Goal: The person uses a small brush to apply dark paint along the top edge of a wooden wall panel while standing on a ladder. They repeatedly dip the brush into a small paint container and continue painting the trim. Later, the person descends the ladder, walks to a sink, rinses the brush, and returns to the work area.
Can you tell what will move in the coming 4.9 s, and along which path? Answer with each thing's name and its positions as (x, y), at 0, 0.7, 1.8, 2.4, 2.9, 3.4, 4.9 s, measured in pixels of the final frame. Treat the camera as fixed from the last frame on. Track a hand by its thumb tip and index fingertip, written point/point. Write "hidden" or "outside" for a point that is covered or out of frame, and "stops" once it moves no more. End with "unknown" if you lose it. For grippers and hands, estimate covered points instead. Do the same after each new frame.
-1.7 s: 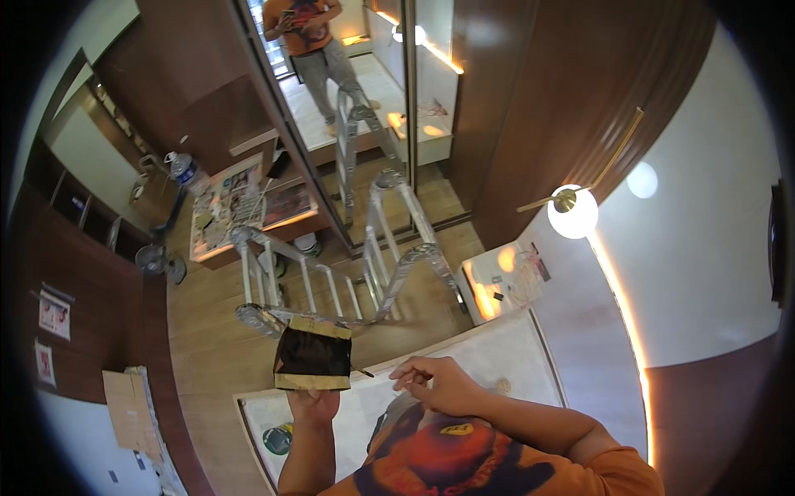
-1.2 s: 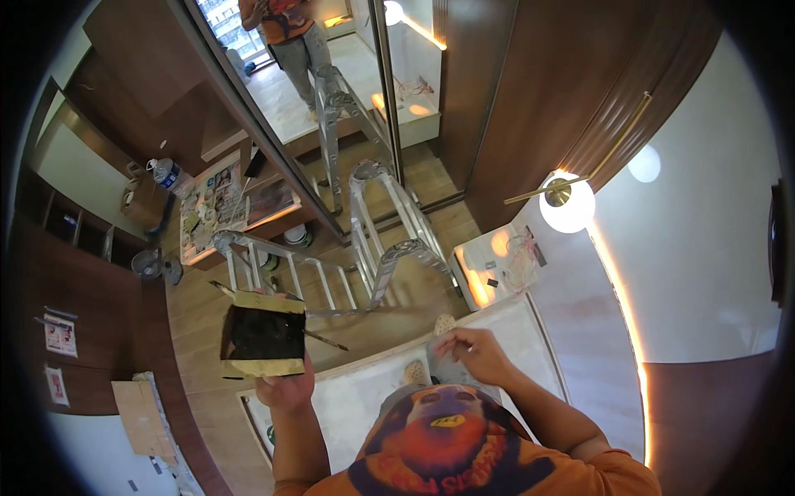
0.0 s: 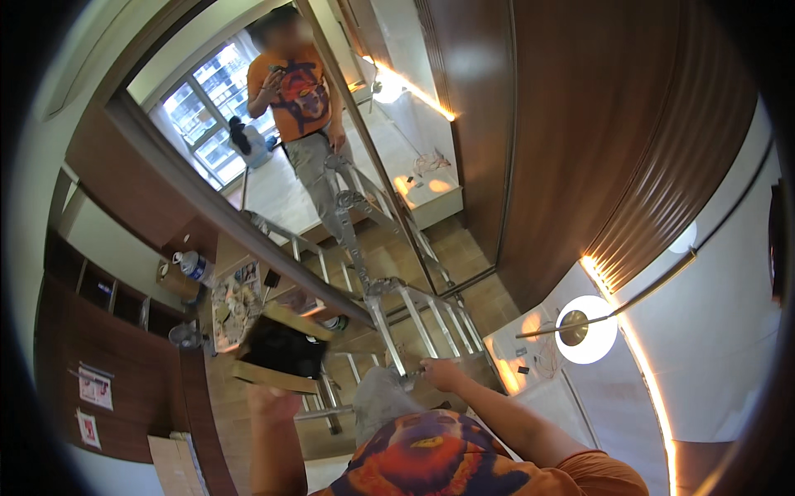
small taped paint container: (283, 350) (417, 91) (429, 103) (421, 124) (433, 129) (415, 109) (413, 81)
thin paintbrush: (317, 413) hidden (422, 84) (419, 104) (423, 118) (424, 80) (449, 69)
left hand: (276, 392)/(268, 319) (403, 91)/(422, 95) (408, 103)/(429, 99) (401, 125)/(432, 118) (412, 123)/(439, 116) (398, 109)/(421, 106) (346, 18)/(366, 9)
right hand: (422, 377)/(420, 361) (433, 388)/(450, 375) (469, 372)/(475, 379) (477, 301)/(482, 305) (483, 275)/(488, 276) (498, 249)/(503, 247) (661, 82)/(672, 75)

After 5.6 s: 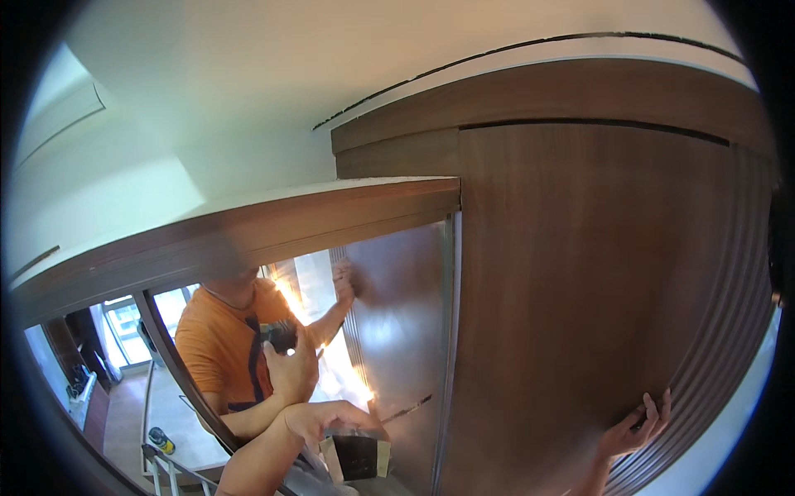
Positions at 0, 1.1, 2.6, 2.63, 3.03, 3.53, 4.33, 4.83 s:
small taped paint container: (355, 458) (360, 467) hidden hidden hidden (447, 453) (505, 473) (509, 439)
thin paintbrush: (388, 419) (366, 419) hidden hidden hidden (428, 416) (556, 482) (634, 483)
left hand: (273, 364)/(325, 356) (342, 479)/(376, 450) (312, 379)/(333, 366) (311, 379)/(333, 366) (309, 370)/(329, 360) (291, 352)/(308, 340) (355, 340)/(347, 318) (502, 460)/(515, 410)
right hand: (648, 410)/(650, 398) (662, 382)/(662, 369) (386, 142)/(357, 128) (382, 148)/(358, 131) (376, 155)/(386, 148) (507, 440)/(504, 436) outside/(575, 481) outside

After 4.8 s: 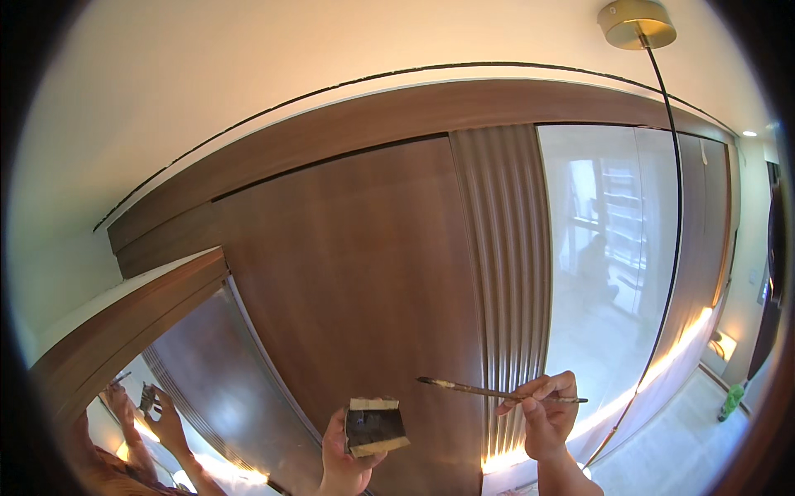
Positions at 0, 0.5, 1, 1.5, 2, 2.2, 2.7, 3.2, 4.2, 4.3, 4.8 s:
small taped paint container: (375, 428) (399, 404) (396, 421) (388, 407) (394, 289) (400, 273) (392, 285) stops
thin paintbrush: (502, 393) (529, 391) (485, 416) (479, 396) (575, 169) (612, 142) (614, 115) (606, 110) (581, 109) (570, 107) (609, 108)
left hand: (384, 444)/(362, 406) (416, 429)/(380, 376) (415, 445)/(380, 390) (407, 426)/(376, 379) (380, 306)/(399, 284) (380, 284)/(411, 265) (369, 292)/(409, 267) (368, 296)/(407, 270) stops
right hand: (527, 398)/(537, 394) (576, 392)/(555, 390) (476, 423)/(473, 415) (458, 403)/(457, 396) (587, 174)/(574, 165) (617, 148)/(609, 136) (622, 121)/(614, 112) (613, 113)/(603, 105) (586, 111)/(575, 103) (577, 109)/(565, 101) (613, 111)/(605, 103)

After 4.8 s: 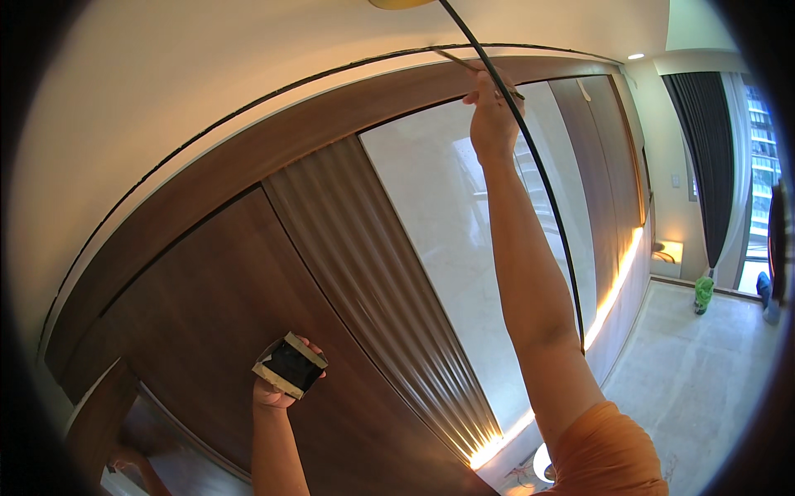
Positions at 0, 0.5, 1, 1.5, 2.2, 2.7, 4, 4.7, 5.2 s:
small taped paint container: (291, 366) (298, 364) (305, 364) (306, 364) (311, 363) (307, 363) (302, 367) stops
thin paintbrush: (478, 73) (374, 324) (346, 341) (347, 324) (345, 324) (357, 283) (396, 99) (264, 169) (422, 91)
left hand: (271, 386)/(300, 338) (276, 385)/(305, 338) (282, 385)/(305, 337) (297, 388)/(309, 335) (288, 387)/(314, 336) (284, 387)/(305, 337) (285, 391)/(302, 338) (282, 390)/(308, 340) (279, 386)/(304, 342)
right hand: (484, 74)/(472, 69) (373, 323)/(364, 324) (339, 350)/(331, 351) (346, 324)/(338, 330) (344, 326)/(343, 331) (362, 272)/(354, 285) (392, 99)/(384, 87) (270, 171)/(249, 153) (423, 92)/(415, 80)

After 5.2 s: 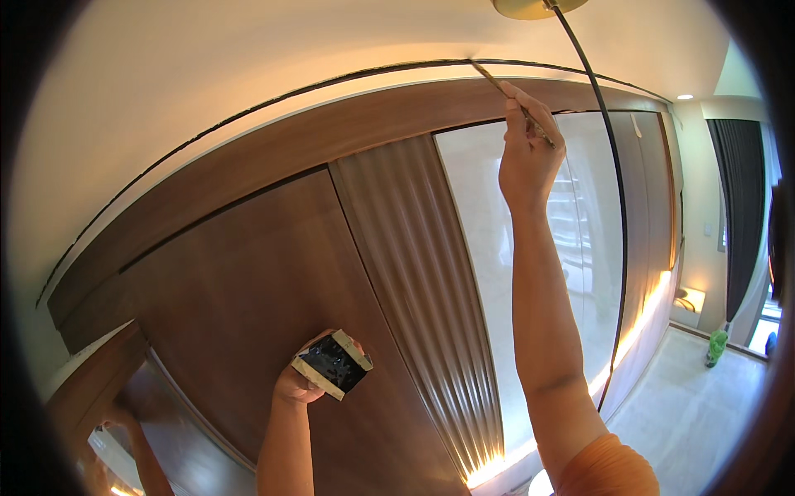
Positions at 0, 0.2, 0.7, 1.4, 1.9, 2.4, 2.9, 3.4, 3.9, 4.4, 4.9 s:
small taped paint container: (332, 365) (331, 363) (329, 363) (328, 362) (324, 357) (321, 473) (315, 487) outside outside stops
thin paintbrush: (512, 102) (521, 101) (404, 128) (554, 97) (503, 204) (488, 414) (388, 448) (359, 466) (358, 462) (364, 465) (367, 463)
left hand: (310, 381)/(344, 338) (312, 383)/(342, 336) (306, 375)/(339, 337) (307, 385)/(340, 336) (303, 376)/(332, 331) (321, 495)/(311, 460) outside/(297, 468) outside/(296, 472) outside/(294, 473) stops
right hand: (513, 103)/(506, 89) (519, 104)/(513, 87) (408, 128)/(393, 106) (550, 96)/(547, 87) (497, 213)/(494, 193) (489, 412)/(495, 407) (381, 460)/(370, 449) (351, 476)/(338, 472) (348, 475)/(344, 466) (353, 473)/(349, 466) (359, 476)/(348, 471)

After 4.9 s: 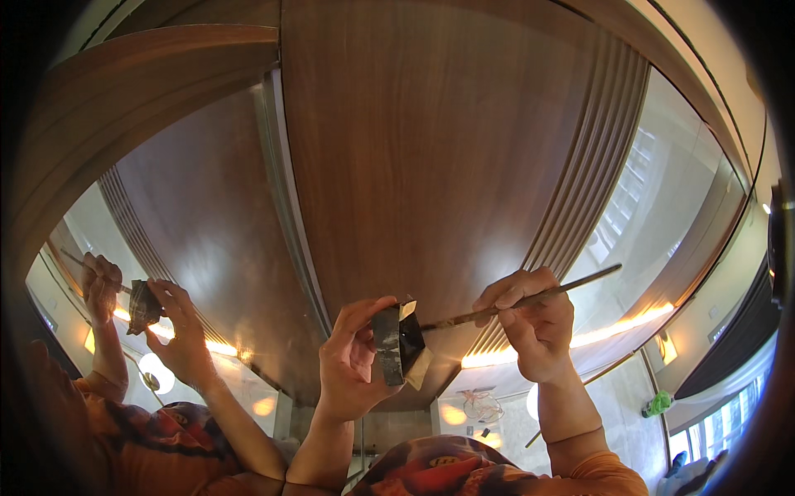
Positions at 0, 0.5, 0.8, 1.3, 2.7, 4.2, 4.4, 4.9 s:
small taped paint container: (400, 343) (371, 321) (364, 323) (358, 325) (347, 321) (375, 336) stops
thin paintbrush: (520, 300) (553, 243) (695, 61) (660, 6) outside (499, 309) (494, 310) (503, 313)
left hand: (412, 373)/(386, 297) (391, 340)/(353, 293) (383, 343)/(339, 297) (374, 346)/(333, 300) (359, 347)/(319, 293) (388, 369)/(351, 294) (390, 370)/(353, 294) (398, 369)/(354, 295)
right hand: (494, 316)/(494, 305) (528, 260)/(521, 254) (688, 47)/(685, 42) outside outside (466, 324)/(454, 315) (464, 326)/(449, 318) (480, 330)/(461, 333)

